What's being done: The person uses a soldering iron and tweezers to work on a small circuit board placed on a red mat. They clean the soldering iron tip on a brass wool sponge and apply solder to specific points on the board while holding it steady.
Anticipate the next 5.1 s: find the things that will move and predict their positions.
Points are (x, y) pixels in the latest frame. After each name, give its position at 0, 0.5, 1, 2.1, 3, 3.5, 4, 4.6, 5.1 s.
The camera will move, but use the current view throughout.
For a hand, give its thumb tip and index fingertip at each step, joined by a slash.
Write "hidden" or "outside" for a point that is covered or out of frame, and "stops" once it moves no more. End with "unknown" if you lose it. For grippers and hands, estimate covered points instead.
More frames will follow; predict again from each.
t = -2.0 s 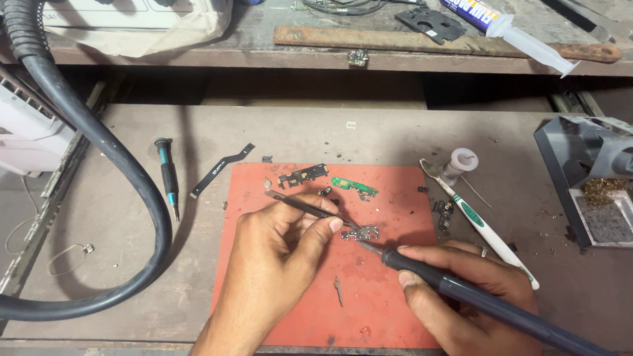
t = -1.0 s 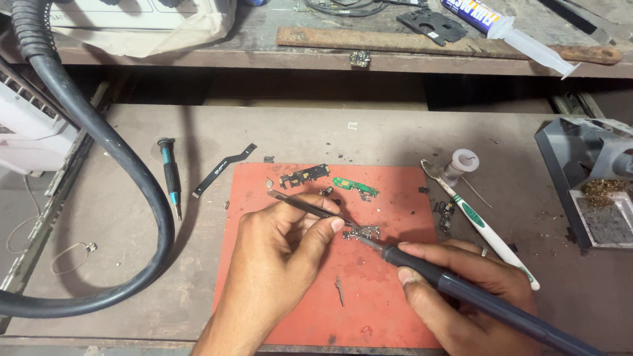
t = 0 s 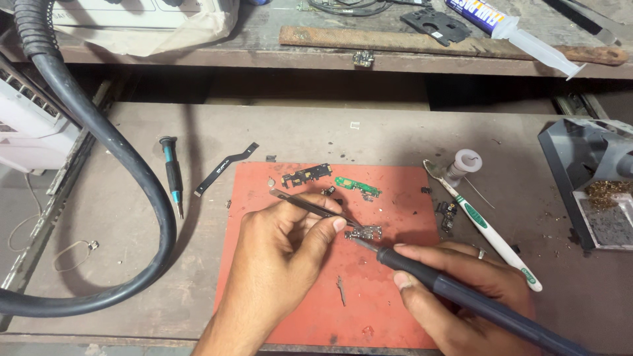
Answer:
dark blue soldering iron: (469, 298) (470, 298) (470, 297) (473, 304) (475, 301) (510, 285) (516, 288) (523, 290) (515, 284)
black tweezers: (314, 209) (314, 209) (314, 208) (314, 210) (313, 209) (326, 209) (344, 210) (308, 190) (183, 146)
small dark circuit board with solder spots: (364, 233) (364, 233) (364, 233) (366, 235) (365, 233) (369, 234) (374, 236) (350, 218) (260, 173)
left hand: (336, 222)/(342, 217) (337, 222)/(343, 215) (338, 223)/(341, 217) (336, 223)/(339, 219) (336, 224)/(337, 219) (348, 226)/(347, 217) (359, 226)/(364, 223) (331, 207)/(335, 203) (221, 161)/(216, 151)
right hand: (404, 287)/(399, 253) (405, 288)/(399, 254) (404, 285)/(399, 251) (405, 287)/(404, 254) (411, 282)/(409, 254) (451, 258)/(445, 235) (454, 257)/(446, 233) (461, 258)/(452, 234) (459, 257)/(451, 233)

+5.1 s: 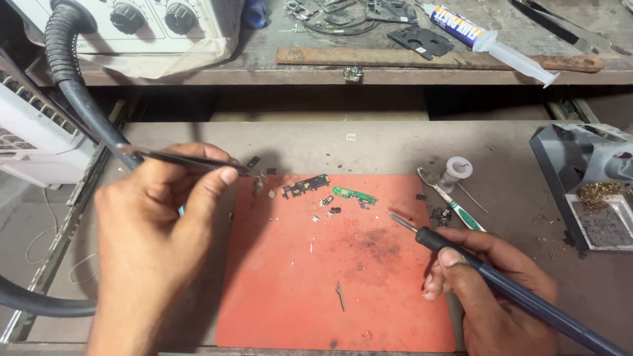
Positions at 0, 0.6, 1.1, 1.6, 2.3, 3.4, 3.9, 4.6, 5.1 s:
dark blue soldering iron: (502, 284) (510, 289) (548, 294) (628, 306) (629, 308) (626, 307) (627, 307) (621, 307) (574, 302)
black tweezers: (190, 161) (228, 162) (298, 177) (433, 192) (440, 177) (441, 177) (438, 176) (438, 174) (359, 188)
small circuit board with silver charging port: (442, 218) (442, 218) (442, 218) (442, 218) (442, 218) (442, 218) (442, 218) (449, 220) (373, 226)
left hand: (224, 174)/(219, 164) (248, 174)/(239, 164) (322, 191)/(319, 177) (450, 215)/(449, 206) (457, 195)/(434, 200) (454, 199)/(429, 205) (454, 197)/(430, 204) (450, 197)/(431, 199) (370, 213)/(364, 206)
right hand: (449, 260)/(442, 237) (452, 258)/(443, 238) (495, 256)/(487, 236) (555, 268)/(556, 248) (539, 262)/(541, 241) (540, 263)/(539, 241) (539, 264)/(540, 241) (536, 264)/(536, 243) (504, 271)/(505, 243)

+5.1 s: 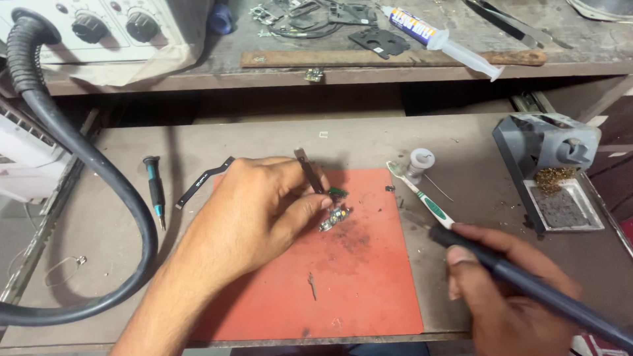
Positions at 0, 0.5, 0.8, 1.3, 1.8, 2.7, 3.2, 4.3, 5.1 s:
dark blue soldering iron: (516, 277) (460, 279) (458, 278) (454, 272) (448, 273) (443, 276) (441, 277) (453, 275) (470, 273)
black tweezers: (315, 180) (315, 201) (307, 197) (276, 206) (285, 207) (271, 213) (273, 213) (316, 215) (303, 200)
small circuit board with silver charging port: (335, 218) (322, 237) (319, 237) (319, 237) (318, 234) (320, 234) (319, 235) hidden (336, 227)
left hand: (325, 204)/(320, 197) (320, 228)/(300, 217) (314, 221)/(303, 211) (291, 223)/(289, 214) (302, 221)/(303, 208) (290, 230)/(292, 216) (293, 229)/(293, 217) (326, 232)/(325, 217) (318, 217)/(318, 204)
right hand: (456, 253)/(458, 227) (395, 254)/(393, 234) (394, 257)/(394, 234) (395, 257)/(394, 234) (393, 258)/(395, 236) (389, 263)/(392, 244) (386, 260)/(389, 239) (396, 260)/(395, 239) (418, 251)/(414, 233)

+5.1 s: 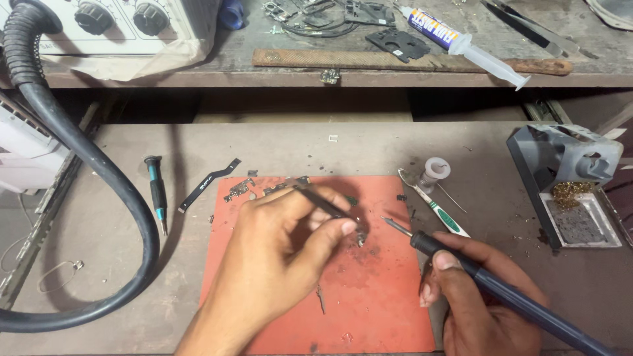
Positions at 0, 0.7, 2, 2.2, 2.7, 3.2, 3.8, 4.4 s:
black tweezers: (326, 206) (296, 215) (270, 196) (272, 202) (279, 211) (266, 266) (282, 258) (289, 244)
small circuit board with silver charging port: (360, 235) (338, 241) (327, 230) (326, 231) (329, 234) (332, 236) (330, 248) (331, 240)
left hand: (342, 224)/(341, 210) (314, 233)/(314, 219) (295, 212)/(295, 198) (291, 221)/(290, 204) (301, 225)/(299, 217) (289, 269)/(290, 248) (301, 272)/(301, 254) (308, 259)/(308, 241)

